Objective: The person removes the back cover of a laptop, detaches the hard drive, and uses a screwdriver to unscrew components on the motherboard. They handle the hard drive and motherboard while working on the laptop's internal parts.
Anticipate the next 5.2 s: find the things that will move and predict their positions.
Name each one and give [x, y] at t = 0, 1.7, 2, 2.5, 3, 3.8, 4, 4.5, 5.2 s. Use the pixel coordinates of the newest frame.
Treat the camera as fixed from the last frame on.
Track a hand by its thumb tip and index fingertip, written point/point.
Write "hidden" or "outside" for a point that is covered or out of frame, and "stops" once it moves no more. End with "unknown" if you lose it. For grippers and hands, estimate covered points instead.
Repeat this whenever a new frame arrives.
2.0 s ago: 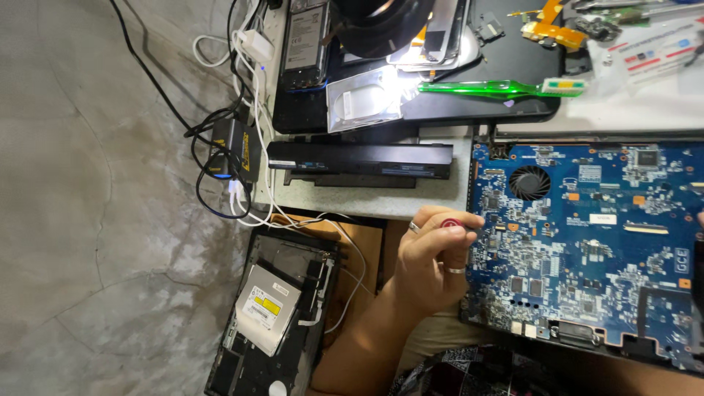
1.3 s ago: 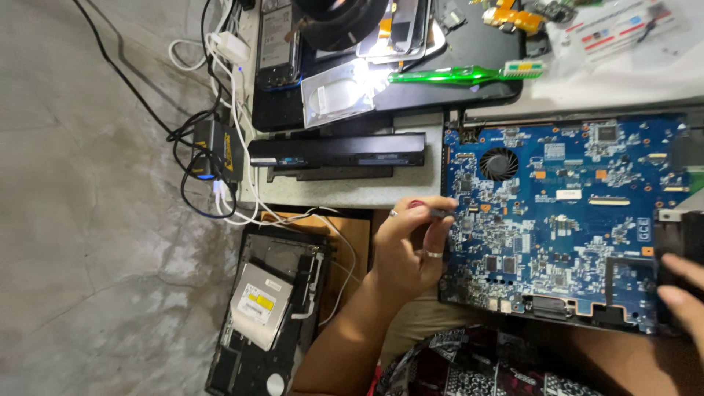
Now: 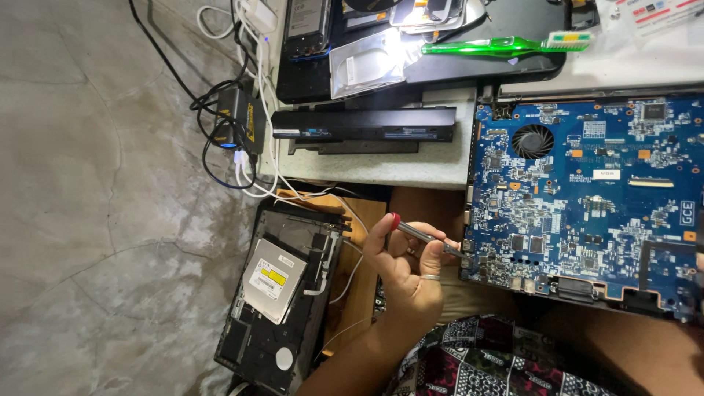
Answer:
red-capped precision screwdriver: [425, 236] [518, 223] [496, 199] [486, 206] [487, 204] [488, 201] [489, 200] [476, 216] [475, 216]
left hand: [438, 247]/[395, 216] [515, 237]/[530, 229] [518, 220]/[513, 205] [510, 216]/[504, 200] [518, 225]/[515, 210] [512, 220]/[509, 204] [508, 223]/[503, 208] [509, 216]/[491, 197] [507, 221]/[497, 200]

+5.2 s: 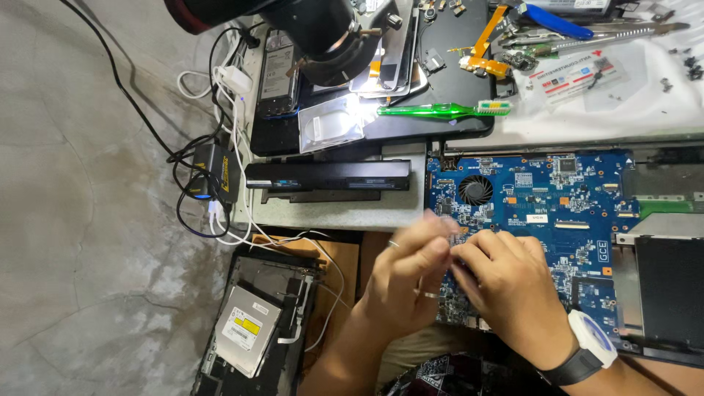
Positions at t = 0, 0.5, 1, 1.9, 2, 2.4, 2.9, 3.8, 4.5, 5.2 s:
red-capped precision screwdriver: [426, 257] [426, 258] [370, 248] [396, 264] [397, 263] [401, 268] [407, 277] stops
opened laptop with blue motherboard: [528, 240] [528, 240] [528, 240] [528, 240] [528, 240] [528, 240] [529, 239] [523, 242] [541, 235] [542, 225]
left hand: [453, 261]/[439, 244] [440, 258]/[408, 246] [354, 235]/[335, 219] [388, 249]/[373, 237] [389, 250]/[374, 237] [391, 256]/[378, 236] [433, 275]/[426, 245] stops
right hand: [455, 269]/[457, 256] [451, 268]/[455, 253] [490, 244]/[487, 239] [640, 82]/[653, 86] [639, 83]/[651, 85] [677, 205]/[668, 194] [664, 317]/[656, 269] [662, 312]/[653, 289] [640, 282]/[634, 243] [646, 294]/[653, 251]

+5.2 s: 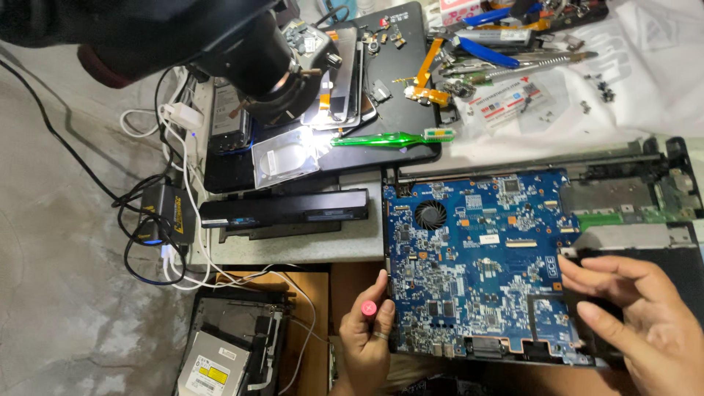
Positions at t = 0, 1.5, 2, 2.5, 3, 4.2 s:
red-capped precision screwdriver: [370, 314] [424, 184] [424, 181] [423, 184] [330, 220] [378, 195]
left hand: [390, 306]/[385, 275] [411, 185]/[417, 179] [409, 182]/[417, 176] [409, 182]/[420, 171] [348, 215]/[359, 212] [417, 221]/[394, 195]
right hand: [588, 308]/[590, 266] [560, 175]/[564, 174] [561, 172]/[563, 174] [557, 169]/[555, 165] [565, 176]/[557, 171] [531, 222]/[522, 203]

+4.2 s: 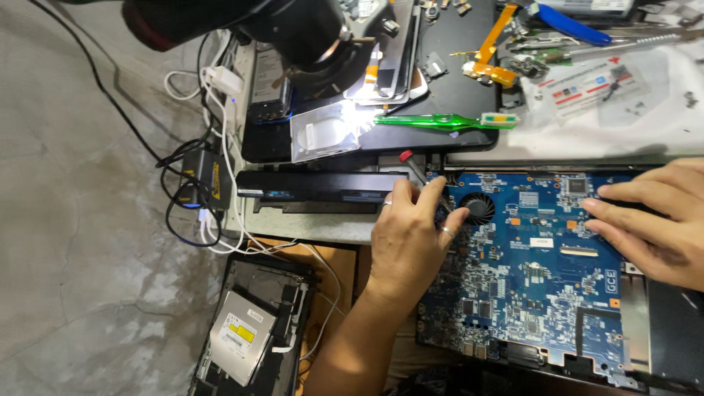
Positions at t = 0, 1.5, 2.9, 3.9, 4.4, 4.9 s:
red-capped precision screwdriver: [424, 179] [404, 216] hidden [467, 267] [500, 258] hidden
left hand: [463, 212]/[441, 182] [412, 225]/[382, 229] [495, 253]/[487, 255] [485, 268]/[458, 269] [507, 258]/[492, 260] [512, 255]/[506, 252]
right hand: [596, 225]/[589, 204] [611, 214]/[600, 194] [605, 207]/[592, 189] [566, 272]/[562, 213] [534, 306]/[546, 243] [536, 308]/[545, 245]

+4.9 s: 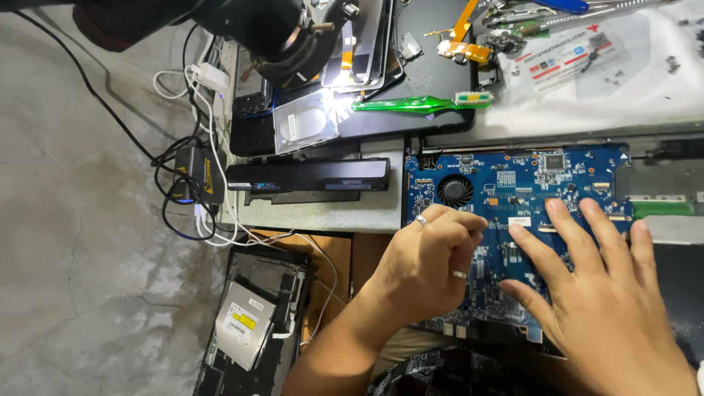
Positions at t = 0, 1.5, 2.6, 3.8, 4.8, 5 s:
red-capped precision screwdriver: hidden hidden [478, 277] [385, 320] [361, 318] [360, 318]
opened laptop with blue motherboard: [509, 242] [509, 242] [504, 240] [523, 230] [541, 226] [536, 224]
left hand: [476, 239]/[463, 236] [488, 248]/[458, 247] [489, 292]/[461, 289] [385, 326]/[354, 327] [369, 323]/[340, 328] [367, 324]/[339, 327]
right hand: [512, 291]/[520, 227] [539, 277]/[551, 264] [583, 298]/[613, 246] [641, 311]/[613, 284] [635, 298]/[635, 274] [634, 301]/[633, 276]

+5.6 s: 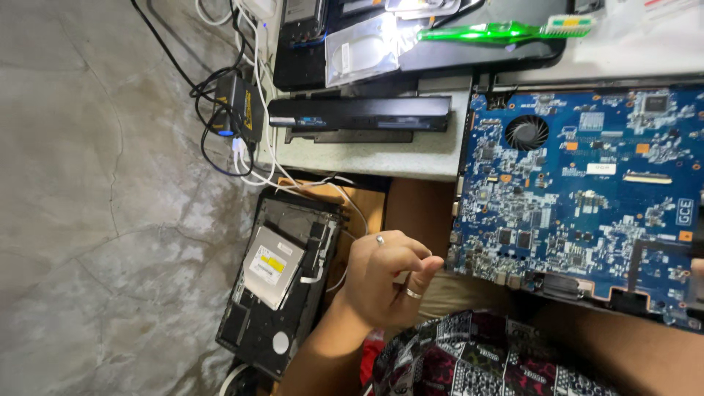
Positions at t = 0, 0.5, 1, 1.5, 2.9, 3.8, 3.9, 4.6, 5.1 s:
red-capped precision screwdriver: [428, 222] [427, 192] [463, 143] [481, 144] [614, 71] outside outside outside outside
opened laptop with blue motherboard: [583, 194] [585, 196] [611, 167] [599, 178] [607, 180] [650, 147] stops
left hand: [442, 263]/[418, 256] [456, 196]/[413, 171] [464, 135]/[431, 116] [486, 137]/[466, 97] [598, 78]/[594, 79] outside outside outside outside
right hand: [675, 283]/[675, 256] [677, 288]/[693, 247] [682, 313]/[684, 259] [684, 270]/[681, 251] outside outside outside outside outside

